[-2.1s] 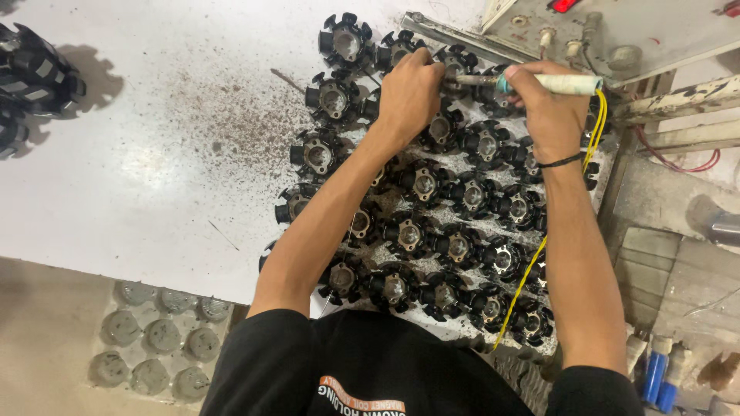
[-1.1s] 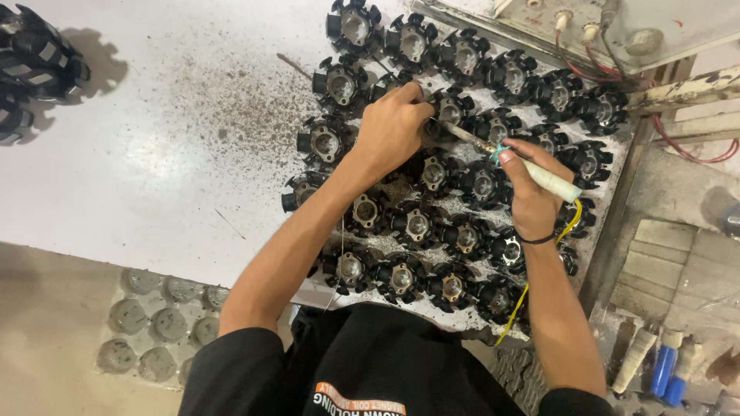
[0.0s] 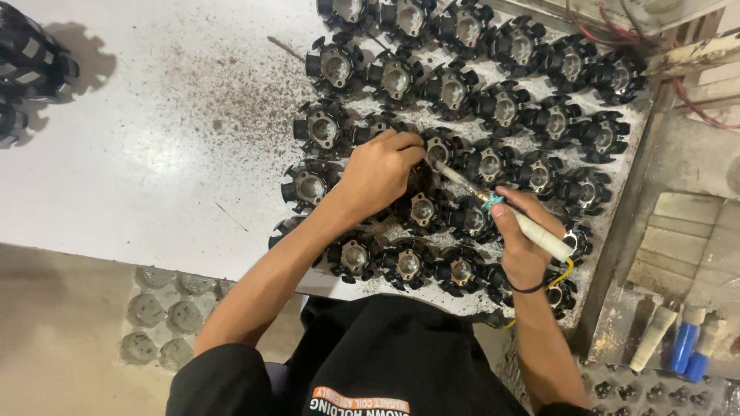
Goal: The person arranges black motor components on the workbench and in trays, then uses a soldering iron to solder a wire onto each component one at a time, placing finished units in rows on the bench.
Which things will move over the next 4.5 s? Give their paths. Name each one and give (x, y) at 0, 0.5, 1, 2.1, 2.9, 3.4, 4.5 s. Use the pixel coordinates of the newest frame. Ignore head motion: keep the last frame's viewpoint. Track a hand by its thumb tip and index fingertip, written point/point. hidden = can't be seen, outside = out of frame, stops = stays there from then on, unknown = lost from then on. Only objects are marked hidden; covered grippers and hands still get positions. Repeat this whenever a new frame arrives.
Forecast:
soldering iron with white handle and yellow cord: (504, 209) (503, 203) (508, 188) (476, 278) (469, 341) (466, 345) (457, 348)
thin silver solder wire: hidden hidden hidden (322, 257) (296, 289) stops
left hand: (404, 163)/(422, 155) (407, 173)/(418, 164) (413, 164)/(420, 153) (396, 242)/(407, 222) (371, 292)/(389, 270) (374, 291)/(389, 274) (381, 298)/(393, 279)
right hand: (497, 207)/(503, 193) (495, 194)/(501, 185) (506, 182)/(508, 177) (463, 268)/(475, 253) (463, 341)/(468, 320) (459, 341)/(465, 323) (444, 339)/(457, 324)

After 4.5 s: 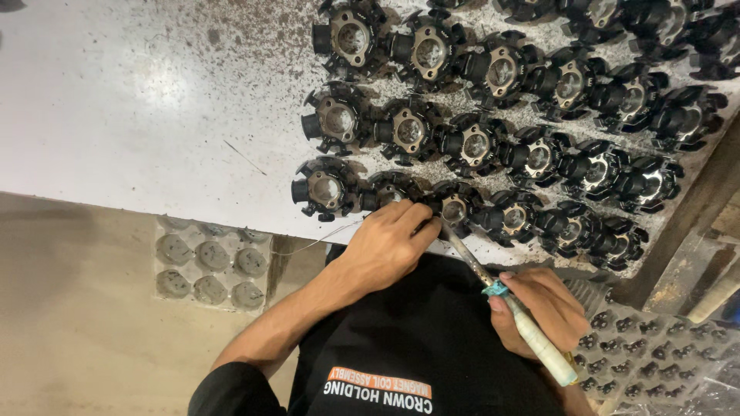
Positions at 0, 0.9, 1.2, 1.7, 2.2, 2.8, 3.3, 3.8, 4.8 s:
soldering iron with white handle and yellow cord: (506, 300) (481, 271) (474, 268) (460, 276) (514, 231) (495, 206) (490, 204) (486, 192) (526, 115)
thin silver solder wire: (324, 237) (289, 249) (291, 249) (286, 246) (288, 233) (291, 218) (293, 219) (300, 212) hidden
left hand: (418, 244)/(432, 223) (350, 239)/(366, 213) (356, 236)/(371, 217) (368, 239)/(378, 216) (330, 239)/(335, 226) (378, 167)/(386, 144) (386, 171)/(389, 142) (389, 169)/(396, 141) (400, 80)/(405, 66)
right hand: (492, 291)/(507, 275) (476, 274)/(477, 248) (467, 269)/(467, 244) (448, 274)/(453, 246) (515, 234)/(511, 213) (489, 210)/(497, 186) (481, 201)/(490, 179) (471, 181)/(483, 167) (525, 114)/(530, 93)

